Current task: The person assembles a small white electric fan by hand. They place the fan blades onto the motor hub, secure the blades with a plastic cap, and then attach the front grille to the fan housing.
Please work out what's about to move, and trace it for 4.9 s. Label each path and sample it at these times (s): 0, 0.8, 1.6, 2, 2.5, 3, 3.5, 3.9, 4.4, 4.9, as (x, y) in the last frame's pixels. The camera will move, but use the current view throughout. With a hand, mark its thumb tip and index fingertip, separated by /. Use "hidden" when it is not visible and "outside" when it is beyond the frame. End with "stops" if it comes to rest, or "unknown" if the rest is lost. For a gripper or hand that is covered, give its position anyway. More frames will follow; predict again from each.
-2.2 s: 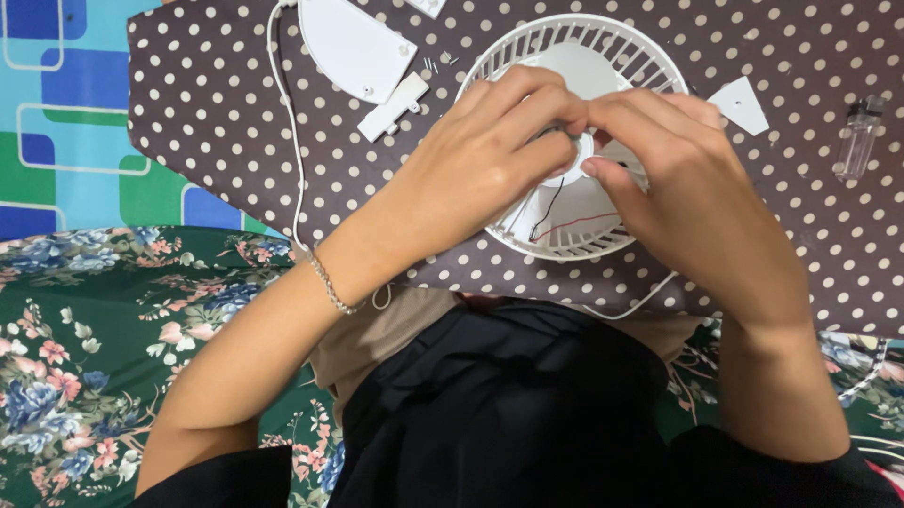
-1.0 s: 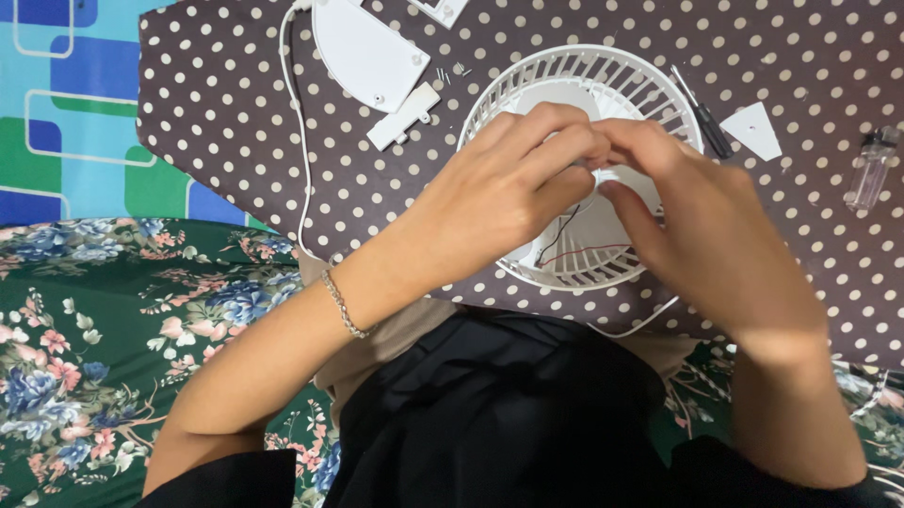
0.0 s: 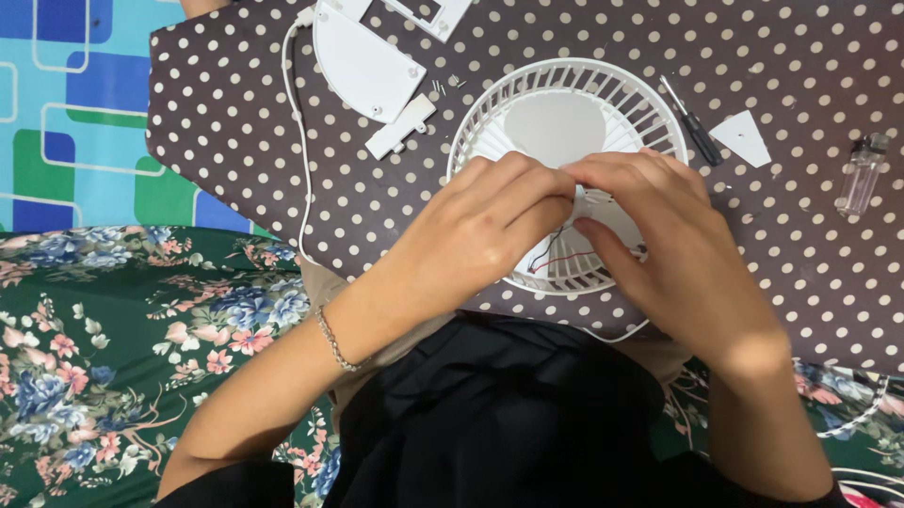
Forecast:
white fan blades with motor hub: (568, 183) (561, 189) (561, 193) (560, 196) (556, 196) (556, 197) (559, 194) (552, 190) (545, 189) (543, 192)
left hand: (541, 232)/(562, 206) (550, 241)/(561, 208) (538, 241)/(543, 218) (539, 241)/(544, 212) (539, 240)/(537, 217) (537, 235)/(531, 219) (546, 242)/(545, 221) (544, 250)/(539, 229) (493, 212)/(515, 157) (528, 192)/(549, 81)
right hand: (578, 231)/(574, 170) (575, 232)/(581, 206) (567, 232)/(580, 213) (563, 234)/(576, 215) (561, 234)/(575, 219) (562, 233)/(576, 218) (565, 233)/(575, 218) (565, 236)/(567, 216) (563, 235)/(566, 215) (559, 236)/(572, 227)

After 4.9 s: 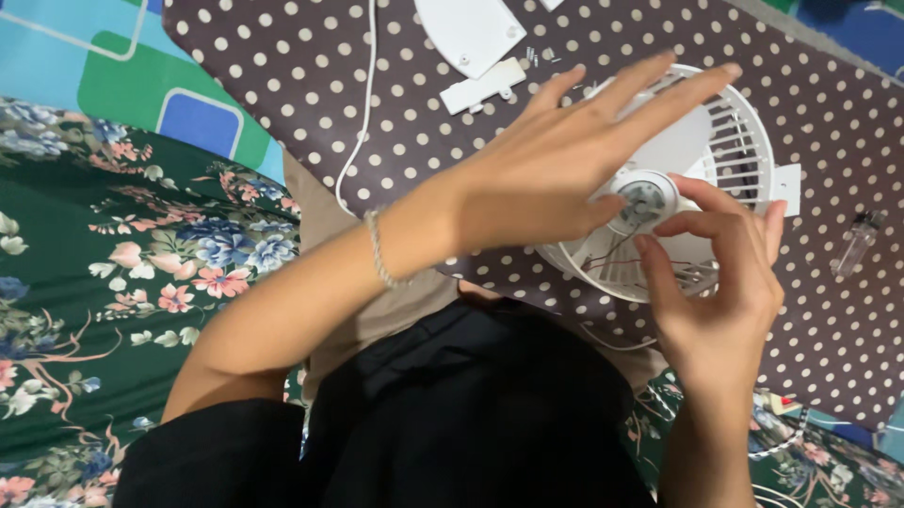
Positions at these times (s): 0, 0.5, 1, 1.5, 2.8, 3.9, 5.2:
white fan blades with motor hub: (644, 193) (656, 198) (658, 199) (658, 193) (663, 189) (681, 191) (680, 182)
left hand: (610, 188)/(717, 87) (643, 204)/(671, 148) (643, 202)/(668, 145) (639, 197)/(672, 135) (659, 202)/(667, 157) (650, 187)/(674, 166) (678, 209)/(683, 162)
right hand: (642, 240)/(668, 235) (625, 248)/(666, 247) (629, 240)/(673, 248) (646, 250)/(667, 250) (645, 241)/(659, 235) (670, 258)/(675, 249) (673, 257)/(682, 249)

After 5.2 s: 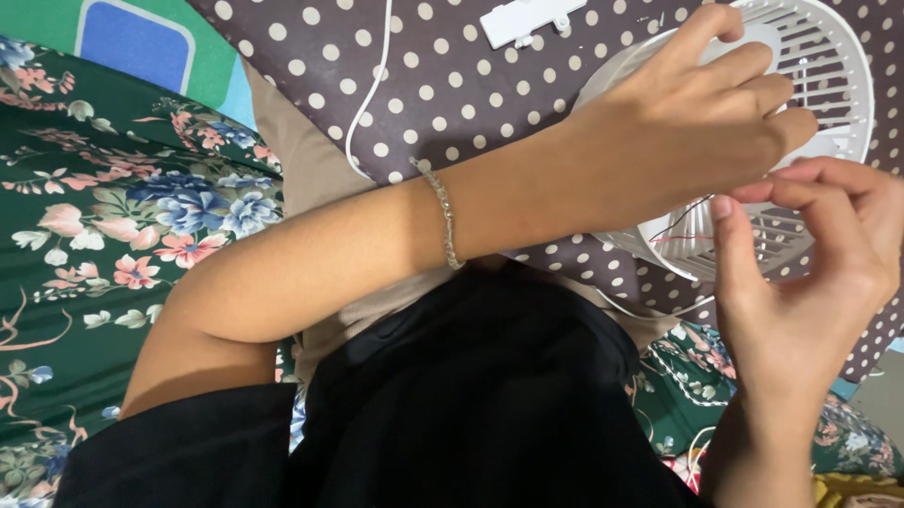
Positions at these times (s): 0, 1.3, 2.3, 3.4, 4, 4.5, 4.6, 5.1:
white fan blades with motor hub: (763, 144) (771, 144) (785, 143) hidden hidden hidden hidden hidden
left hand: (759, 177)/(785, 121) (778, 143)/(775, 111) (748, 137)/(775, 109) (797, 103)/(744, 121) (778, 98)/(731, 128) (783, 124)/(742, 150) (780, 123)/(745, 147) (765, 124)/(747, 132)
right hand: (730, 230)/(747, 222) (721, 216)/(753, 204) (751, 234)/(755, 218) (759, 200)/(781, 191) (765, 202)/(785, 196) (773, 224)/(784, 212) (765, 229)/(781, 216) (746, 217)/(765, 193)

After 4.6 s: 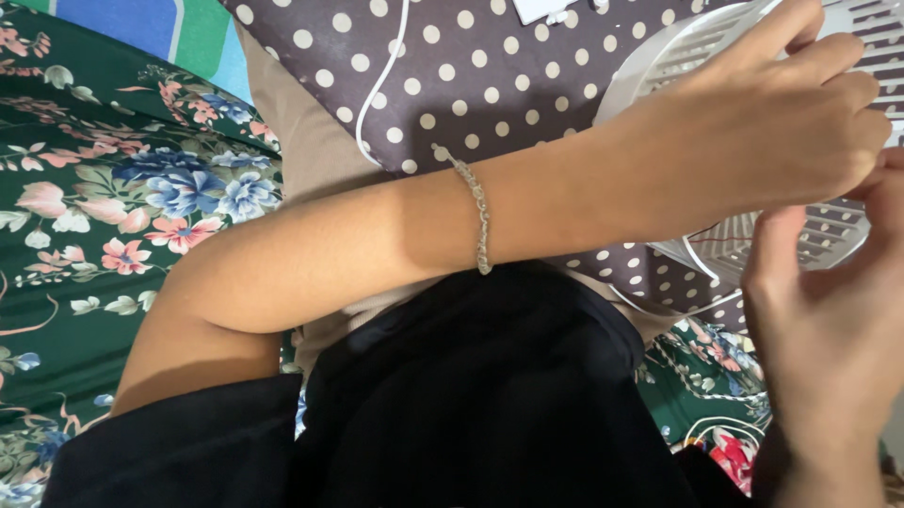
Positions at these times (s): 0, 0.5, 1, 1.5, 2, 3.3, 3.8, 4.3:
white fan blades with motor hub: hidden hidden (811, 153) (815, 150) (809, 156) (813, 160) (816, 162) (835, 148)
left hand: (821, 113)/(781, 138) (803, 113)/(784, 121) (793, 140)/(824, 113) (788, 127)/(818, 109) (771, 140)/(813, 123) (776, 145)/(821, 119) (765, 138)/(830, 118) (809, 99)/(830, 83)
right hand: (795, 225)/(812, 212) (775, 212)/(800, 188) (762, 229)/(821, 213) (768, 238)/(792, 221) (776, 230)/(779, 214) (769, 242)/(793, 235) (779, 229)/(799, 216) (780, 234)/(797, 221)

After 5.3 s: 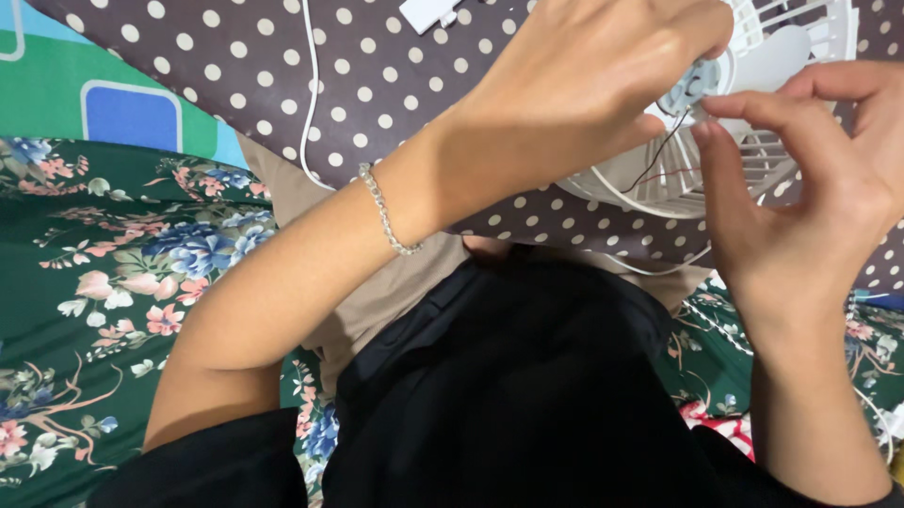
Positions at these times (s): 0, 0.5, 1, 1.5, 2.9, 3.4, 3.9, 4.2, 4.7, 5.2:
white fan blades with motor hub: (699, 78) (689, 85) (687, 87) (702, 86) (709, 72) (710, 69) (740, 51) (746, 52) (749, 52) (737, 56)
left hand: (658, 125)/(704, 47) (650, 123)/(699, 60) (654, 124)/(701, 54) (656, 118)/(714, 57) (668, 65)/outside (675, 63)/(751, 27) (707, 73)/(757, 19) (695, 86)/(788, 17) (698, 69)/(770, 27) (716, 63)/(856, 36)
right hand: (722, 169)/(725, 143) (711, 159)/(716, 132) (724, 158)/(733, 131) (732, 144)/(747, 126) (716, 196)/(704, 173) (716, 165)/(712, 144) (721, 141)/(743, 117) (732, 135)/(742, 119) (747, 126)/(788, 122) (758, 127)/(770, 106)

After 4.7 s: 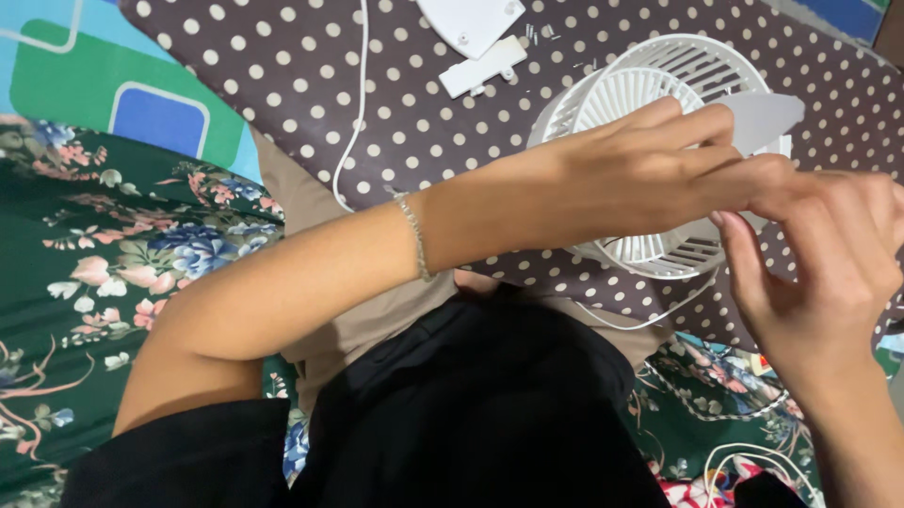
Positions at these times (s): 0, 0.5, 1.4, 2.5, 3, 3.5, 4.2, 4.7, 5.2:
white fan blades with motor hub: (734, 158) (725, 160) (690, 188) (680, 194) (681, 188) (683, 186) (682, 186) (691, 179) (687, 176)
left hand: (693, 164)/(753, 143) (708, 163)/(817, 167) (638, 217)/(664, 155) (636, 234)/(686, 165) (651, 235)/(687, 158) (654, 229)/(680, 158) (659, 230)/(675, 164) (678, 209)/(671, 155) (680, 208)/(676, 147)
right hand: (729, 216)/(762, 219) (738, 219)/(748, 204) (719, 208)/(730, 210) (713, 227)/(727, 239) (725, 243)/(731, 245) (707, 231)/(710, 227) (702, 220)/(707, 222) (696, 225)/(699, 229) (703, 222)/(707, 225)

